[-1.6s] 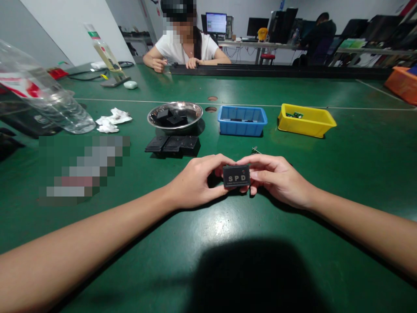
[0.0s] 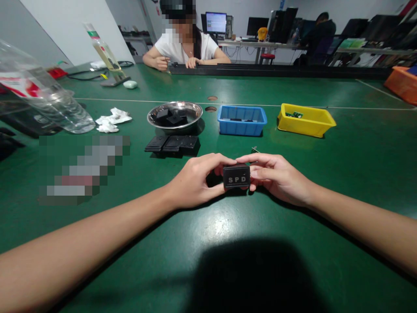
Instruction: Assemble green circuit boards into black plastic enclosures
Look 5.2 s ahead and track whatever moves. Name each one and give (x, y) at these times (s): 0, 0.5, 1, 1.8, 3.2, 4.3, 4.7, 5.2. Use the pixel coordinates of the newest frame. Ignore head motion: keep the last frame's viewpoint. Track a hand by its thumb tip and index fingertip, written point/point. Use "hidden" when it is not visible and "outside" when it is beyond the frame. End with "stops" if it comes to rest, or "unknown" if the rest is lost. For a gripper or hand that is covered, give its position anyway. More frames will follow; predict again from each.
black plastic SPD enclosure: (237, 177) (236, 175) (237, 173) (236, 173) (237, 168) (238, 167) (230, 167) (233, 171)
left hand: (233, 183)/(235, 168) (232, 183)/(235, 168) (233, 184)/(236, 170) (233, 184)/(235, 171) (235, 183)/(235, 168) (234, 181)/(229, 170) (231, 180)/(228, 162) (231, 181)/(232, 164)
right hand: (248, 177)/(237, 163) (246, 175)/(237, 164) (246, 175)/(235, 166) (247, 174)/(237, 168) (243, 182)/(239, 164) (246, 176)/(243, 163) (238, 188)/(234, 165) (240, 188)/(236, 166)

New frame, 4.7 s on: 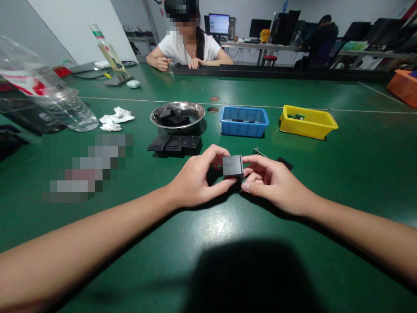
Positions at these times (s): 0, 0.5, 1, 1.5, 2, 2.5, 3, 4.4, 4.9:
black plastic SPD enclosure: (233, 167) (236, 172) (238, 173) (241, 171) (241, 166) (240, 167) (241, 167) (240, 170) (243, 168)
left hand: (233, 180)/(230, 162) (233, 181)/(234, 164) (234, 182)/(236, 166) (232, 179)/(234, 164) (231, 176)/(232, 163) (230, 177)/(232, 163) (232, 177)/(232, 164) (236, 178)/(221, 182) (238, 179)/(237, 163)
right hand: (240, 188)/(236, 165) (242, 189)/(238, 167) (244, 186)/(241, 166) (248, 179)/(245, 160) (249, 177)/(245, 158) (248, 180)/(245, 159) (248, 180)/(245, 160) (246, 182)/(244, 156) (247, 179)/(243, 173)

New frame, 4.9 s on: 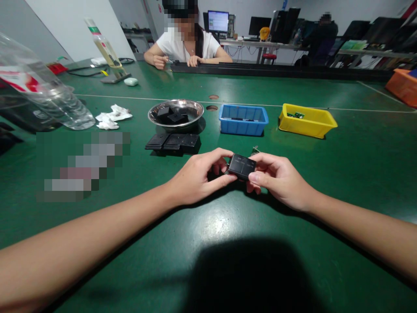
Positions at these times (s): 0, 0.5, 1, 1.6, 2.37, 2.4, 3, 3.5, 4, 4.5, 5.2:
black plastic SPD enclosure: (242, 167) (243, 173) (240, 177) (246, 172) (243, 174) (243, 173) (239, 167) (239, 167) (239, 168) (239, 172) (235, 164)
left hand: (237, 178)/(235, 162) (236, 181)/(240, 161) (241, 196)/(236, 163) (232, 178)/(233, 173) (235, 183)/(234, 168) (233, 181)/(234, 168) (231, 180)/(239, 164) (231, 181)/(240, 164) (231, 182)/(241, 164) (231, 185)/(242, 169) (230, 177)/(238, 163)
right hand: (245, 177)/(241, 172) (247, 184)/(249, 161) (243, 183)/(234, 166) (248, 176)/(259, 171) (244, 183)/(248, 165) (244, 183)/(248, 165) unknown

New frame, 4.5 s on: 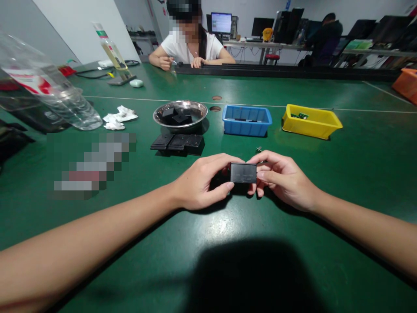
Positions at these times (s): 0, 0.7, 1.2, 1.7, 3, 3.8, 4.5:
black plastic SPD enclosure: (243, 173) (239, 165) (232, 162) (227, 167) (229, 174) stops
left hand: (235, 186)/(246, 170) (235, 177)/(242, 164) (228, 170)/(235, 159) (218, 180)/(231, 164) (233, 186)/(234, 168) stops
right hand: (253, 175)/(248, 167) (248, 166)/(244, 161) (241, 164)/(238, 158) (238, 176)/(238, 164) (240, 177)/(237, 169) (240, 176)/(237, 169) (240, 176)/(240, 188)

